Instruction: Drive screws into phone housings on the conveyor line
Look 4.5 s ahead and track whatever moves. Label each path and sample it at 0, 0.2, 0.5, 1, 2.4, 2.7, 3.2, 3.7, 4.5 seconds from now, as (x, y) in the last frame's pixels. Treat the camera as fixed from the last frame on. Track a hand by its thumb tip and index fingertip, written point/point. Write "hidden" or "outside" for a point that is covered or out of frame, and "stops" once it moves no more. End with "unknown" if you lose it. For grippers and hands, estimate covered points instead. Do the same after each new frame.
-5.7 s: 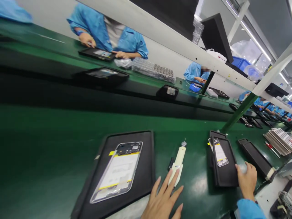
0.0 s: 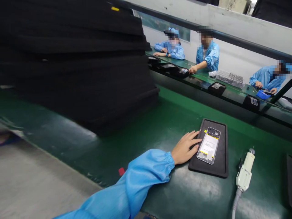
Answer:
left hand: (196, 146)/(202, 140) (196, 151)/(203, 141) (194, 155)/(204, 143) (193, 157)/(206, 146) (199, 140)/(203, 141) (195, 149)/(205, 147) (189, 166)/(208, 166) (207, 155)/(210, 142) (209, 142)/(204, 128)

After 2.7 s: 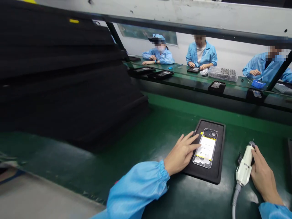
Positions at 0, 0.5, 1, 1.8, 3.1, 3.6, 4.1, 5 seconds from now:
smartphone with yellow tab: (206, 148) (206, 148) (206, 148) (206, 148) (123, 142) hidden hidden hidden
black phone tray: (205, 151) (205, 151) (205, 151) (205, 151) (127, 144) hidden hidden hidden
left hand: (191, 149)/(202, 146) (187, 168)/(207, 164) (204, 154)/(206, 140) (203, 140)/(198, 127) (133, 160)/(135, 149) unknown

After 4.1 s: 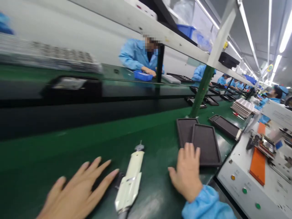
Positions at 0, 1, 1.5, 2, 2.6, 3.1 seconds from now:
black phone tray: (205, 145) (195, 135) stops
left hand: (111, 172)/(110, 163) (107, 177)/(108, 166) (103, 178)/(107, 166) (100, 180)/(105, 167) (97, 180)/(106, 167) (106, 177)/(106, 166)
right hand: (170, 169)/(180, 150) (208, 139)/(212, 135) (230, 132)/(229, 133) (228, 135)/(226, 129) (221, 140)/(219, 131) (225, 138)/(221, 129)

